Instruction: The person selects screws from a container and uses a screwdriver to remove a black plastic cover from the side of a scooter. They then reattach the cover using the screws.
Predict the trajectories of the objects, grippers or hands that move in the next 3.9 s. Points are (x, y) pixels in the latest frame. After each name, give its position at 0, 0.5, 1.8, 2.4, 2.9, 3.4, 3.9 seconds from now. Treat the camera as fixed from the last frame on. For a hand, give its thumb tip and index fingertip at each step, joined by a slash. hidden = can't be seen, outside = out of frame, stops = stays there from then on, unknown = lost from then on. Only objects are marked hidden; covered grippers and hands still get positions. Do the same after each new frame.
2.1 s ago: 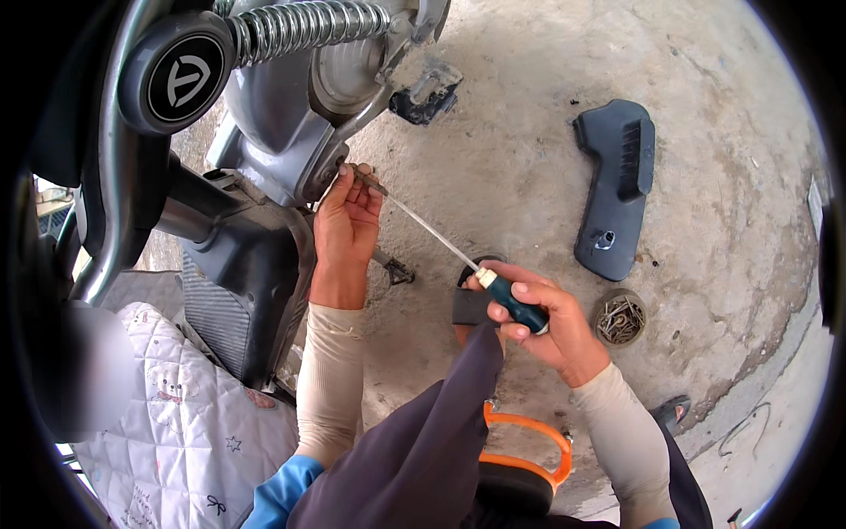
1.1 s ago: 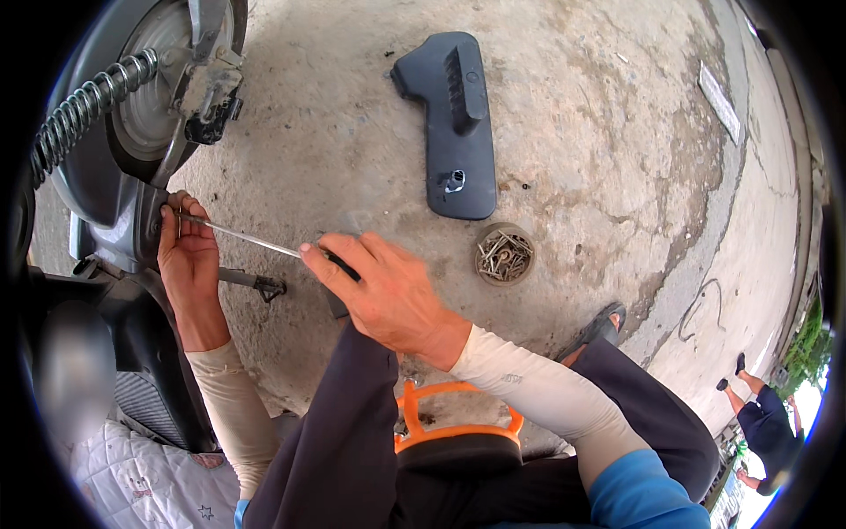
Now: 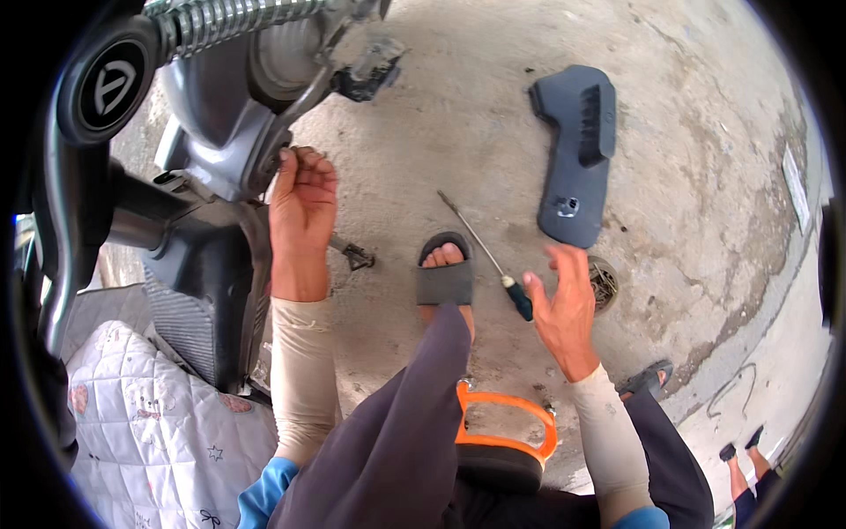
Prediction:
black plastic cover: (578, 153) (569, 151) (564, 147) (478, 140) (460, 126) (469, 128) (462, 131)
long thin screw: (403, 193) (507, 212) (550, 206) hidden hidden hidden hidden
left hand: (280, 156)/(287, 152) (502, 213)/(501, 212) (548, 207)/(548, 201) (504, 208)/(510, 195) (506, 210)/(515, 192) (501, 228)/(502, 207) (494, 235)/(498, 214)
right hand: (532, 277)/(548, 249) (556, 233)/(608, 203) (548, 232)/(591, 205) (520, 256)/(533, 242) (534, 274)/(551, 263) (533, 278)/(553, 267) (530, 284)/(551, 272)

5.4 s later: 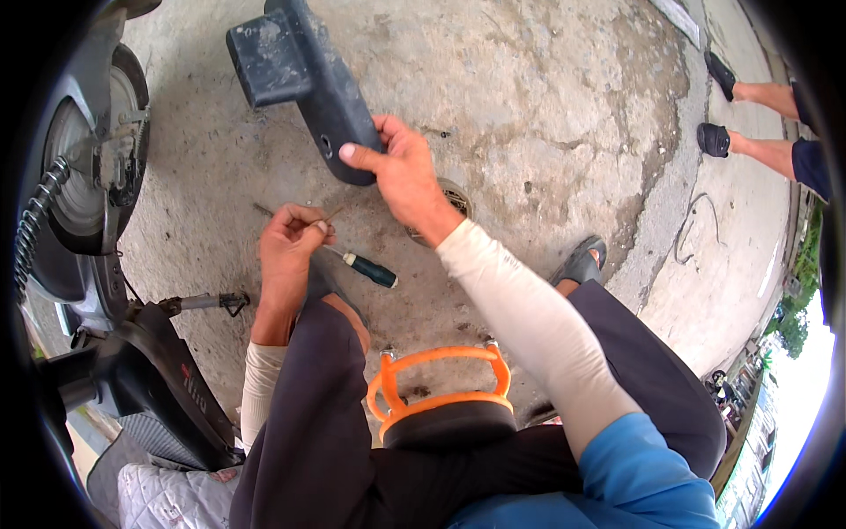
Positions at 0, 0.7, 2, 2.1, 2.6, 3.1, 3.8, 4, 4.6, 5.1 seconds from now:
green-handled screwdriver: (333, 251) (333, 251) (333, 251) (333, 251) (330, 239) (282, 263) (278, 280) (272, 286) (249, 301) (235, 288)
black plastic cover: (315, 77) (369, 57) stops
long thin screw: (333, 214) (381, 221) (418, 221) (417, 214) hidden hidden hidden hidden hidden hidden
long thin screw: hidden hidden (441, 185) (419, 192) (223, 253) (162, 281) (157, 284) (152, 281) (139, 276) (138, 274)
left hand: (315, 220)/(314, 217) (377, 232)/(372, 229) (412, 244)/(405, 230) (406, 232)/(399, 219) (231, 251)/(235, 235) (167, 279)/(165, 266) (161, 286)/(163, 268) (159, 285)/(161, 267) (141, 281)/(147, 262) (139, 277)/(147, 262)
right hand: (344, 151)/(351, 132) (430, 192)/(427, 180) (456, 159)/(447, 162) (432, 170)/(424, 171) (387, 274)/(374, 249) (366, 281)/(351, 256) (362, 288)/(343, 267) (356, 286)/(337, 275) (330, 319)/(311, 292) (314, 313)/(319, 268)

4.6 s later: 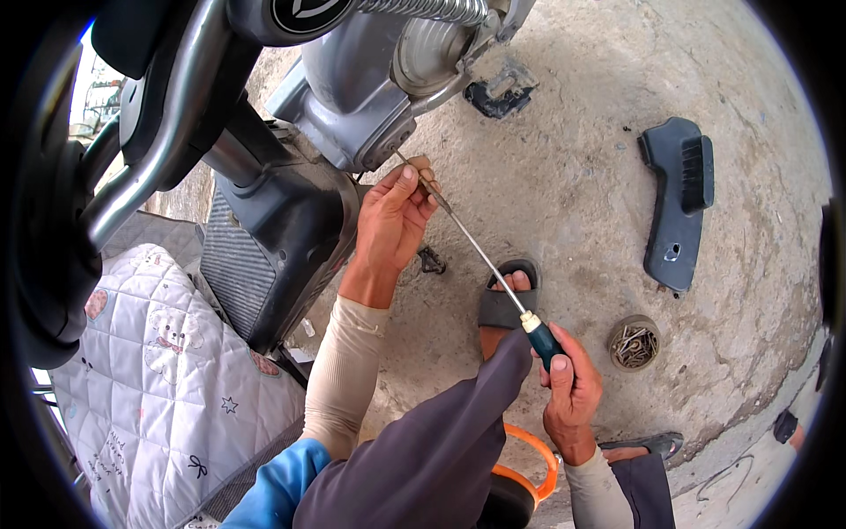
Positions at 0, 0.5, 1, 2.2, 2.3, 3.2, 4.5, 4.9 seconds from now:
green-handled screwdriver: (506, 288) (526, 275) (524, 274) (521, 269) (520, 268) (512, 282) (555, 357) (555, 357)
long thin screw: (408, 163) (407, 160) (404, 160) (415, 147) (415, 147) (423, 154) hidden hidden
left hand: (407, 167)/(426, 162) (408, 163)/(424, 162) (408, 161)/(418, 168) (420, 147)/(428, 156) (419, 147)/(428, 156) (429, 162)/(441, 163) (602, 350)/(611, 322) (601, 355)/(628, 316)
right hand: (560, 358)/(554, 327) (578, 349)/(590, 321) (599, 327)/(581, 317) (580, 334)/(570, 313) (581, 334)/(571, 313) (567, 341)/(562, 318) (636, 346)/(643, 340) (633, 347)/(639, 341)

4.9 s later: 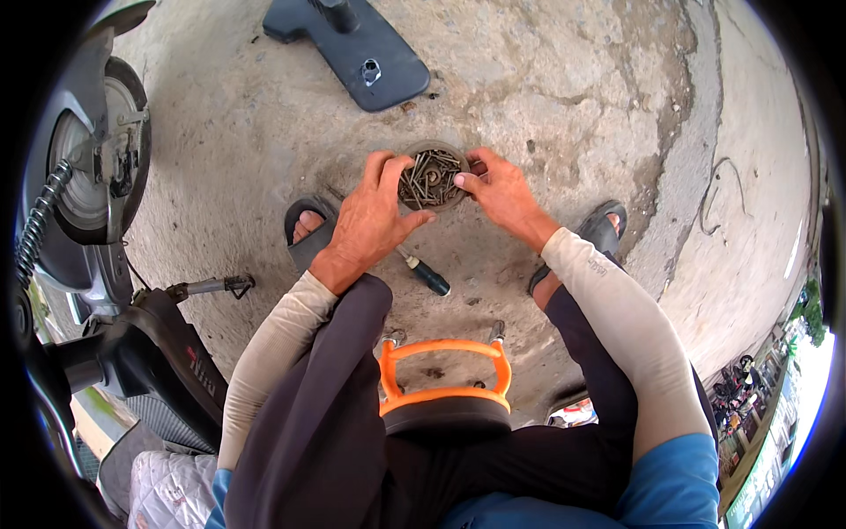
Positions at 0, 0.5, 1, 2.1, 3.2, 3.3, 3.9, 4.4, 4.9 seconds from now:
round container of screws: (432, 176) (432, 177) (433, 176) (441, 177) (475, 236) (473, 238) (492, 241) (492, 227) (489, 218)
silver screw: hidden hidden hidden hidden (426, 242) (420, 246) (455, 258) (459, 208) (449, 209)
left hand: (425, 218)/(408, 163) (417, 216)/(424, 180) (416, 207)/(417, 192) (414, 219)/(407, 162) (422, 255)/(419, 237) (425, 263)/(424, 241) (453, 260)/(460, 245) (445, 202)/(451, 195) (428, 204)/(439, 193)
right hand: (459, 178)/(467, 164) (457, 178)/(464, 163) (459, 177)/(466, 163) (466, 179)/(477, 170) (513, 263)/(517, 231) (510, 270)/(517, 236) (527, 264)/(532, 233) (529, 238)/(523, 226) (522, 229)/(518, 218)

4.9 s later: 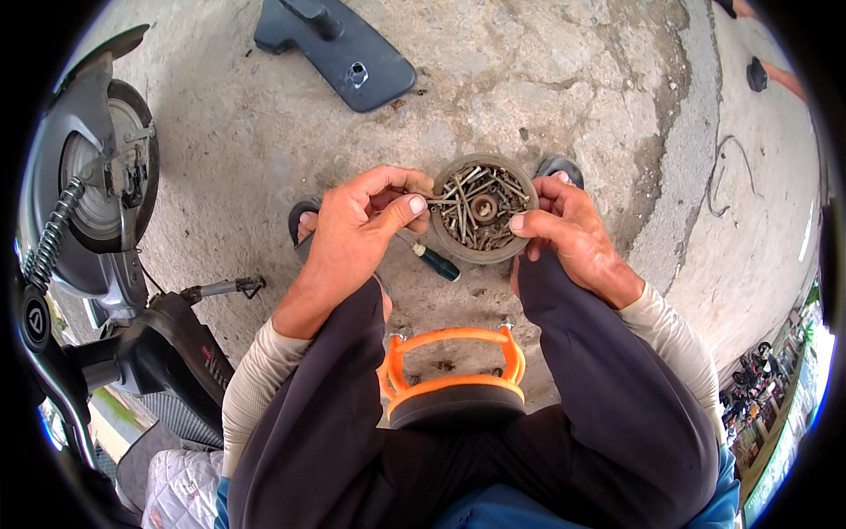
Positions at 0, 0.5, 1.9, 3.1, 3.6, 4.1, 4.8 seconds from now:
round container of screws: (484, 208) (486, 201) (473, 196) (464, 207) (462, 203) (483, 169) (477, 167)
silver screw: (439, 201) (410, 202) (422, 213) hidden (390, 185) (374, 189) (389, 192)
left hand: (417, 198)/(428, 185) (401, 175)/(420, 170) (424, 226)/(420, 200) (421, 235)/(427, 223) (388, 187)/(392, 185) (365, 180)/(384, 159) (392, 198)/(389, 188)
right hand: (515, 217)/(512, 206) (521, 214)/(515, 195) (507, 213)/(499, 189) (491, 223)/(496, 199) (491, 217)/(493, 195) (506, 177)/(506, 163) (452, 468)/(422, 448)

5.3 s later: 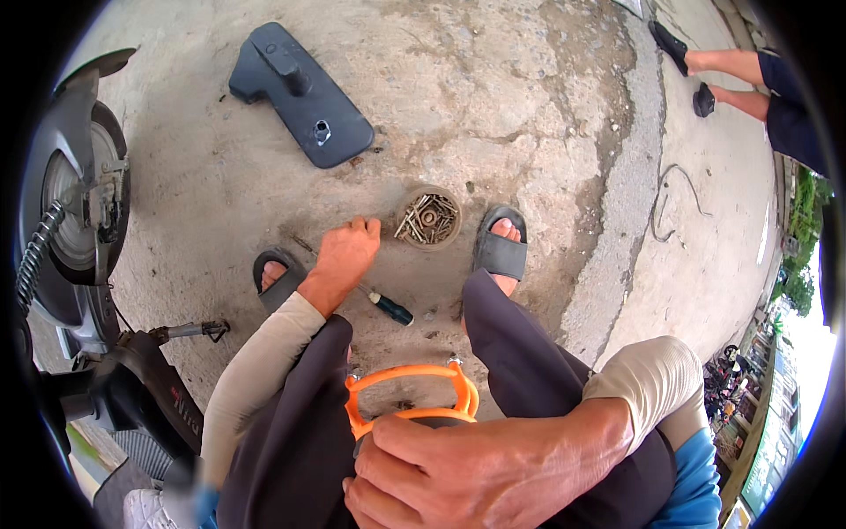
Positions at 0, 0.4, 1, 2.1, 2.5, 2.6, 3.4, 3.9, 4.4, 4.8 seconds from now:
silver screw: hidden hidden hidden (365, 252) (366, 250) (371, 247) (404, 224) (418, 241) (415, 241) (429, 243)
left hand: (364, 243)/(369, 233) (360, 241)/(362, 236) (388, 241)/(388, 228) (364, 240)/(373, 238) (366, 231)/(376, 229) (373, 228)/(379, 227) (405, 234)/(388, 232) (417, 249)/(411, 252) (414, 245)/(414, 247) (422, 250)/(417, 252)
right hand: (424, 512)/(426, 487) (474, 470)/(460, 450) (472, 271)/(471, 258) (436, 203)/(430, 190) (432, 204)/(422, 193) (429, 207)/(420, 195) (442, 194)/(440, 191) (455, 216)/(452, 206) (455, 238)/(453, 225) (456, 246)/(454, 226)

